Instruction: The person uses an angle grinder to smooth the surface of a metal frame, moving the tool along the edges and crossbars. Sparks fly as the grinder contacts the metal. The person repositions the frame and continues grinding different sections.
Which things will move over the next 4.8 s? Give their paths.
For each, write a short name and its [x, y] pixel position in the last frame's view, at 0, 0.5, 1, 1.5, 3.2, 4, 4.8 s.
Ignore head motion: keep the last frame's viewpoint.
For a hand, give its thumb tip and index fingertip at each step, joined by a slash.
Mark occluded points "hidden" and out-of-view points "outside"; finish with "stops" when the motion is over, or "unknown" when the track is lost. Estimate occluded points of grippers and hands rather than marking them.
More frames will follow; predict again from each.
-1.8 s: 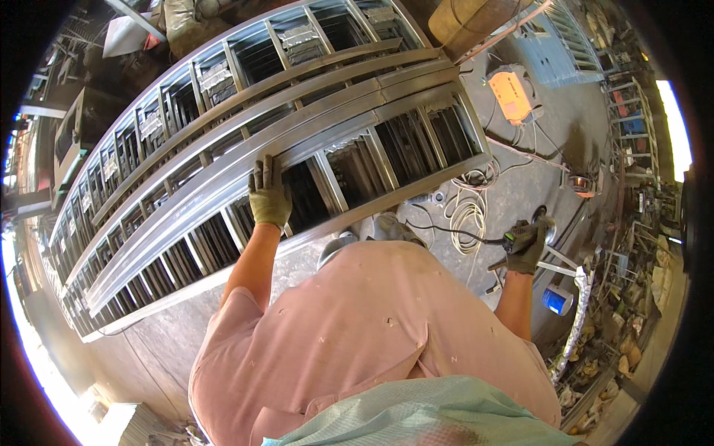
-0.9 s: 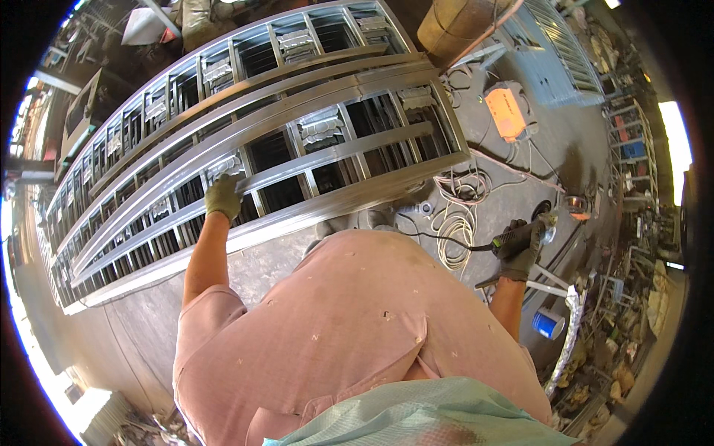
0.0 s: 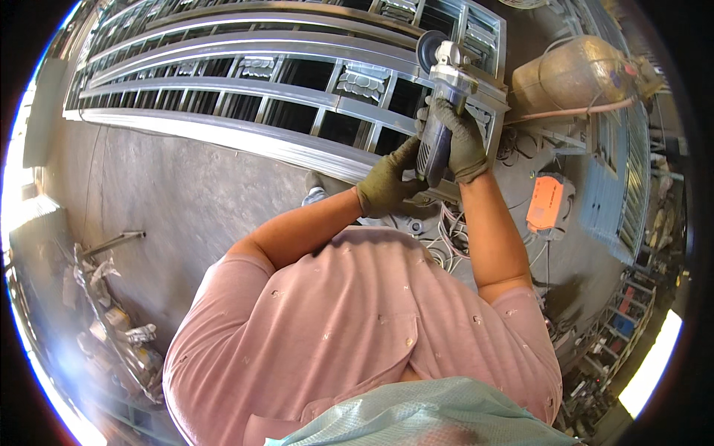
angle grinder: [443, 109] [419, 94] [386, 94] [381, 104] [378, 107] stops
left hand: [426, 192]/[428, 137] [422, 171]/[419, 133] [405, 115]/[418, 101] [393, 117]/[404, 102] stops
right hand: [438, 103]/[431, 102] [404, 90]/[403, 92] [377, 109]/[388, 96] [372, 121]/[385, 107] [376, 121]/[380, 108] stops

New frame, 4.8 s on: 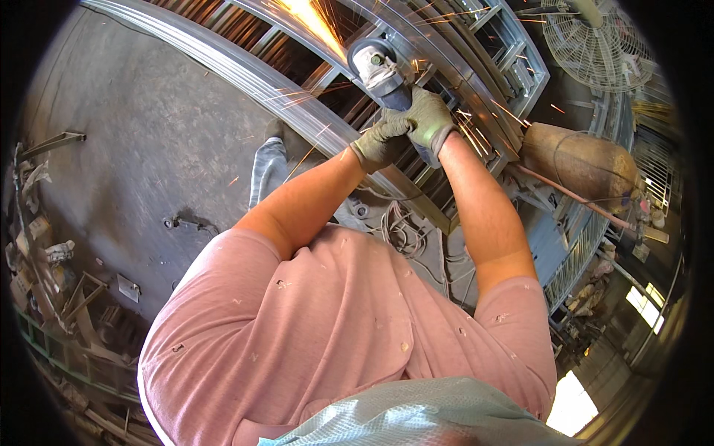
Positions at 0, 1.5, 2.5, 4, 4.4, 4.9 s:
angle grinder: [395, 97] [399, 96] [402, 95] [399, 97] [421, 97] [466, 196]
left hand: [407, 121]/[422, 100] [407, 120]/[422, 104] [410, 120]/[424, 106] [406, 119]/[422, 105] [406, 142]/[414, 120] [302, 41]/[314, 32]
right hand: [383, 113]/[395, 96] [384, 111]/[400, 101] [385, 109]/[404, 101] [384, 109]/[400, 97] [398, 111]/[415, 112] [448, 198]/[452, 194]

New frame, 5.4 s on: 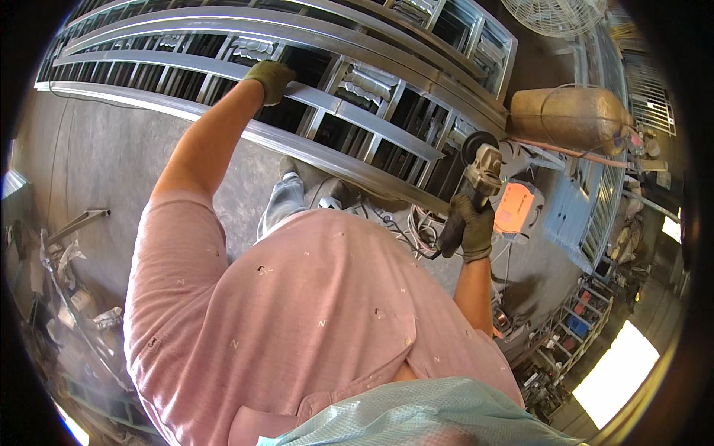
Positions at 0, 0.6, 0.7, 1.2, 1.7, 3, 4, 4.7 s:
angle grinder: [473, 192] [387, 108] [383, 110] stops
left hand: [275, 88]/[286, 78] [410, 145]/[415, 125] [408, 147]/[411, 128] [405, 151]/[407, 134] [408, 151]/[409, 131] stops
right hand: [458, 199]/[461, 193] [376, 124]/[386, 115] [372, 127]/[386, 116] [370, 127]/[384, 113] [371, 129]/[383, 113] stops

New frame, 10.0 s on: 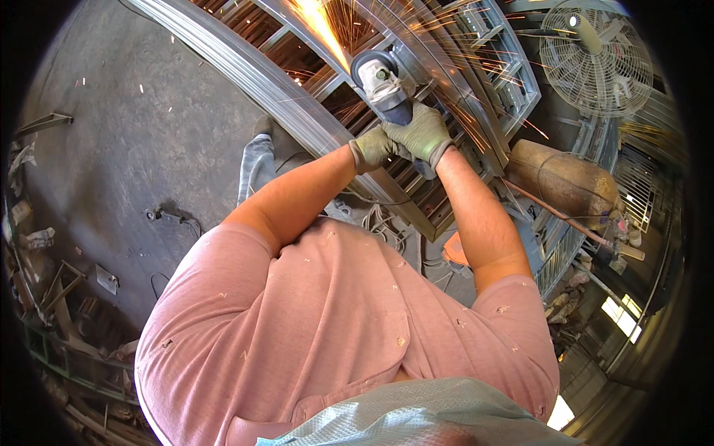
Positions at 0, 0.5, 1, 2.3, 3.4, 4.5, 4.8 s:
angle grinder: [396, 109] [397, 109] [395, 110] [473, 240] [402, 100] [397, 98] [397, 98]
left hand: [414, 156]/[419, 131] [413, 157]/[419, 132] [412, 159]/[419, 135] [395, 137]/[402, 122] [416, 142]/[426, 123] [407, 141]/[415, 130] [407, 143]/[416, 130]
right hand: [384, 126]/[396, 111] [384, 125]/[397, 112] [385, 126]/[398, 111] [467, 238]/[465, 233] [387, 111]/[402, 102] [382, 109]/[400, 103] [381, 109]/[398, 105]

